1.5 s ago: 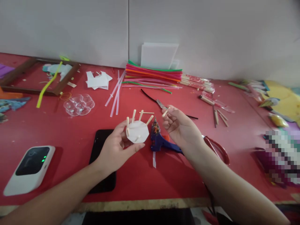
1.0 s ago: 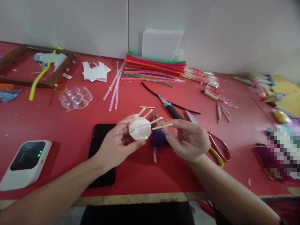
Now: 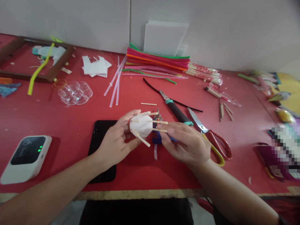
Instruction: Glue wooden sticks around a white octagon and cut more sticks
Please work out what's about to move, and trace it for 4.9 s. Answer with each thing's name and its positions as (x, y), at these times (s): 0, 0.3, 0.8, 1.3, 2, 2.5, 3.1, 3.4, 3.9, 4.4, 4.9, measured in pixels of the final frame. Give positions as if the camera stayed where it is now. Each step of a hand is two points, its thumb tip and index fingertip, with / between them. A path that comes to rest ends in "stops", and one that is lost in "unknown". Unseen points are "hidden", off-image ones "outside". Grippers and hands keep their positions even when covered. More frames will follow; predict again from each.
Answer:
white octagon with glued sticks: (141, 126) (141, 125) (141, 125) (140, 125) (140, 124) (140, 124) (140, 124) (140, 123) (132, 116) (130, 114) (128, 113)
short wooden stick: (160, 130) (160, 130) (159, 131) (158, 131) (157, 132) (156, 133) (157, 132) (155, 132) (145, 113) (140, 107) (138, 108)
short wooden stick: (149, 104) (149, 104) (149, 104) (149, 104) (149, 104) (149, 104) (149, 104) (149, 104) (149, 104) (145, 103) (151, 111)
left hand: (146, 139)/(143, 116) (146, 139)/(141, 113) (146, 138)/(140, 112) (146, 138)/(139, 113) (146, 137)/(139, 113) (145, 138)/(139, 113) (145, 136)/(140, 112) (147, 135)/(139, 111) (142, 127)/(129, 107) (140, 124)/(127, 106) (139, 122)/(125, 106)
right hand: (161, 133)/(164, 129) (160, 134)/(164, 130) (158, 137)/(159, 133) (158, 138)/(157, 134) (157, 138)/(157, 137) (157, 139)/(157, 139) (156, 138)/(158, 140) (158, 139)/(158, 142) (161, 101)/(157, 100) (148, 105)/(143, 105) (154, 116)/(148, 108)

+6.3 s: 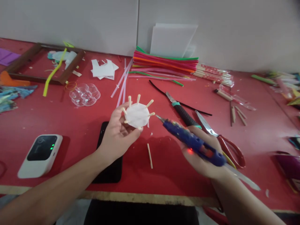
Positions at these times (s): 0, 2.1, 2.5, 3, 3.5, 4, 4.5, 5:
white octagon with glued sticks: (138, 116) (135, 118) (133, 114) (138, 117) (138, 116) (140, 117) (147, 126) (149, 127)
short wooden stick: (152, 114) (154, 125) (149, 114) (150, 110) (150, 108) (152, 109) (165, 124) (167, 126)
short wooden stick: (150, 156) (150, 156) (150, 156) (161, 161) (172, 166) (174, 181) (171, 133) (169, 136)
blue hot glue gun: (192, 141) (178, 134) stops
left hand: (144, 127)/(134, 105) (140, 131)/(128, 112) (142, 126)/(125, 107) (146, 129)/(133, 109) (145, 126)/(132, 109) (147, 129)/(133, 111) (154, 138)/(144, 116) (156, 141)/(146, 118)
right hand: (184, 147)/(183, 142) (179, 139)/(178, 132) (183, 140)/(179, 131) (150, 153)/(148, 156) (187, 164)/(180, 168) (180, 171)/(182, 182) (173, 136)/(182, 127) (166, 137)/(163, 134)

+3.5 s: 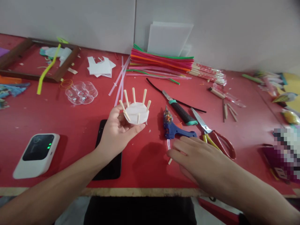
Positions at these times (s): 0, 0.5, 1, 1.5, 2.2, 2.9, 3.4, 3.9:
white octagon with glued sticks: (137, 113) (139, 115) (146, 123) (148, 124) stops
short wooden stick: (149, 105) (150, 106) (163, 121) (165, 123) (165, 123) (166, 124) (166, 126) (167, 127)
short wooden stick: (170, 161) (172, 174) (169, 128) (167, 131) (169, 130) (168, 131) (164, 133) (163, 134)
left hand: (144, 123)/(131, 106) (146, 126)/(132, 109) (153, 134)/(143, 114) (155, 137)/(145, 115) stops
right hand: (184, 158)/(178, 162) (178, 165)/(180, 175) (171, 132)/(180, 122) (165, 133)/(162, 130) (169, 134)/(177, 125) (167, 133)/(166, 129) (164, 136)/(159, 134) (165, 137)/(163, 134)

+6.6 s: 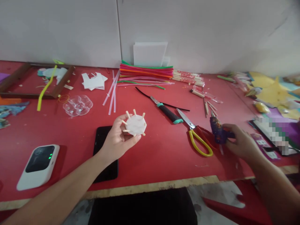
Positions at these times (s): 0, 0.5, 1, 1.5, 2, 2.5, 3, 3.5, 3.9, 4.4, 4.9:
white octagon with glued sticks: (136, 125) (136, 125) (143, 138) stops
blue hot glue gun: hidden hidden (223, 116) (204, 126) (201, 124) stops
scissors with yellow and red handles: (193, 128) (187, 125) (181, 121) stops
left hand: (140, 135)/(132, 117) (141, 136)/(132, 119) (143, 145)/(143, 129) (143, 149)/(138, 118) (142, 146)/(137, 118) (144, 145)/(138, 119) (144, 146)/(139, 119) (142, 146)/(138, 119) (147, 153)/(136, 120) (149, 161)/(135, 119) (117, 121)/(118, 127)

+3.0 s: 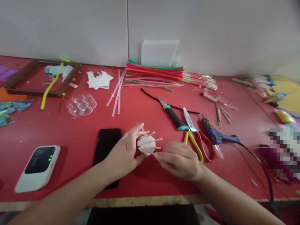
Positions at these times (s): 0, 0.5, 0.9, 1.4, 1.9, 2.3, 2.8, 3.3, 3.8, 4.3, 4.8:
left hand: (148, 153)/(144, 125) (146, 153)/(143, 124) (151, 162)/(141, 125) (154, 173)/(140, 125) (120, 126)/(121, 133) (127, 127)/(126, 135) (125, 126)/(126, 134) (126, 129)/(126, 138) (150, 163)/(146, 128) (151, 164)/(146, 131) (148, 161)/(145, 124)
right hand: (160, 157)/(156, 156) (161, 156)/(154, 153) (163, 157)/(155, 154) (170, 153)/(160, 149) (157, 122)/(149, 122) (143, 125)/(137, 131) (141, 129)/(137, 131) (186, 90)/(185, 86) (177, 139)/(170, 138) (166, 163)/(155, 157) (167, 162)/(155, 157)

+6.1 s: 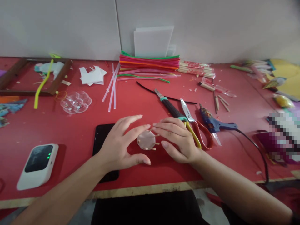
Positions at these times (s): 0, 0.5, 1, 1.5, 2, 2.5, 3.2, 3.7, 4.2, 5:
white octagon with glued sticks: (146, 140) (146, 140) (146, 140) (145, 131) (144, 129) (144, 130) (141, 132) (141, 132) (142, 133) (142, 130)
black pipe cleaner: (165, 97) (165, 97) (165, 97) (165, 97) (165, 97) (165, 97) (162, 95) (176, 95) (212, 96) (151, 128)
left hand: (152, 165)/(149, 127) (151, 161)/(146, 126) (152, 163)/(144, 118) (146, 143)/(136, 115) (144, 142)/(139, 120) (144, 142)/(139, 119) (136, 139)/(135, 117) (139, 142)/(137, 116) (142, 142)/(136, 113) (142, 141)/(133, 116)
right hand: (164, 141)/(152, 129) (163, 140)/(152, 130) (167, 139)/(159, 135) (169, 139)/(168, 128) (162, 153)/(156, 124) (164, 150)/(156, 122) (149, 88)/(149, 88) unknown

